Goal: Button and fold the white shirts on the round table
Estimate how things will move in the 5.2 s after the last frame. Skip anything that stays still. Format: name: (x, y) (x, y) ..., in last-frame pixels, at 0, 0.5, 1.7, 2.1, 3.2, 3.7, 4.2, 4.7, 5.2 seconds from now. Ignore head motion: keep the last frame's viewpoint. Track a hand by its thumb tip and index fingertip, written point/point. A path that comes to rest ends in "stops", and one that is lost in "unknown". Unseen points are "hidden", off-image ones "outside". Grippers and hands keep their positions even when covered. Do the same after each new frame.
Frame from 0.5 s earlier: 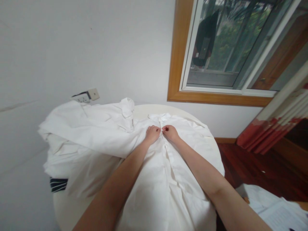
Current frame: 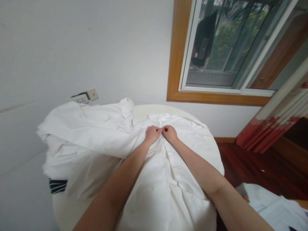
white button-up shirt: (163, 165) (163, 165) (164, 165) (163, 164) (164, 165) (163, 164) (163, 165) (162, 161) (161, 158)
left hand: (159, 129)/(160, 131) (158, 129)/(159, 131) (159, 130)/(160, 131) (160, 130)/(160, 131) (160, 131)/(160, 131) (160, 130)/(160, 130) (158, 132)/(158, 129) (159, 136)/(157, 130) (157, 134)/(160, 133)

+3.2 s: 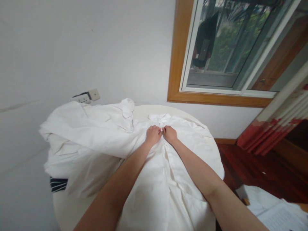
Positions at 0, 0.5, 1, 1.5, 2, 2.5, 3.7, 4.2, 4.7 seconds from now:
white button-up shirt: (164, 165) (163, 165) (163, 166) (162, 162) (161, 158) stops
right hand: (164, 128)/(164, 131) (166, 131)/(163, 131) (168, 134)/(166, 134) (165, 135)/(166, 130) (165, 131)/(166, 128) (162, 140)/(164, 134) (166, 134)/(167, 135) stops

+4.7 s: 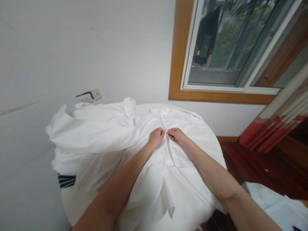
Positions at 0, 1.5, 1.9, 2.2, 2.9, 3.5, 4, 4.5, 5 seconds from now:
white button-up shirt: (165, 155) (164, 156) (164, 156) (164, 155) (164, 155) (164, 156) (163, 155) (163, 149) (162, 145)
left hand: (164, 131)/(164, 133) (163, 131)/(164, 134) (163, 131)/(163, 133) (163, 130)/(163, 133) (163, 130)/(162, 133) (163, 131)/(163, 134) (162, 138)/(162, 137) (158, 136)/(160, 131) (153, 132)/(159, 129)
right hand: (166, 133)/(168, 134) (166, 133)/(166, 134) (166, 135)/(166, 134) (166, 131)/(167, 135) (165, 131)/(165, 133) (167, 130)/(166, 133) (174, 136)/(169, 136) (169, 137)/(168, 131) (169, 134)/(168, 129)

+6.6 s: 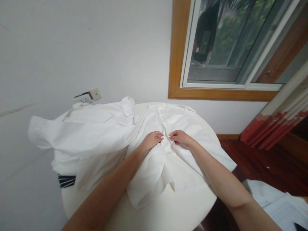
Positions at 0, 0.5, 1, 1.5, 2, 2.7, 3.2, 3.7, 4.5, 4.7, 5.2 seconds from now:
white button-up shirt: (162, 146) (163, 146) (163, 147) (163, 146) (163, 147) (161, 147) (162, 146) (162, 146) (162, 147) (162, 147) (161, 139)
right hand: (170, 139)/(171, 140) (166, 136)/(167, 139) (166, 137)/(166, 139) (166, 138)/(167, 141) (166, 139)/(165, 139) (165, 138)/(163, 139) (164, 134)/(164, 138) (163, 135)/(163, 138) (165, 136)/(167, 142) (169, 147)/(172, 147) (171, 131)/(171, 134)

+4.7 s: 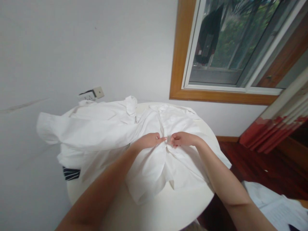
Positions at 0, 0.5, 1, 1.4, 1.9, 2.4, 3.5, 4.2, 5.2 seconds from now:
white button-up shirt: (163, 146) (162, 138) (162, 135) (162, 137) (163, 137) (163, 137) (163, 140) stops
left hand: (165, 140)/(160, 142) (154, 127)/(154, 130) (150, 127)/(153, 126) (154, 133)/(151, 136) (155, 134)/(151, 134) (153, 129)/(151, 131) (161, 138)/(160, 140) (163, 135)/(164, 132) (164, 136)/(161, 133)
right hand: (170, 145)/(173, 146) (171, 131)/(171, 133) (173, 127)/(173, 130) (173, 128)/(174, 131) (172, 129)/(174, 132) (172, 129)/(174, 133) (166, 141)/(165, 142) (169, 132)/(168, 131) (167, 135)/(165, 133)

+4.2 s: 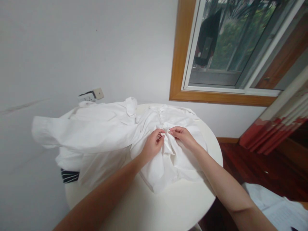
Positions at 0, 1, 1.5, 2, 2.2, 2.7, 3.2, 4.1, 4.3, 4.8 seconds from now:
right hand: (170, 133)/(169, 132) (167, 136)/(166, 135) (167, 136)/(165, 135) (168, 137)/(166, 135) (168, 137)/(166, 136) (166, 138)/(163, 139) stops

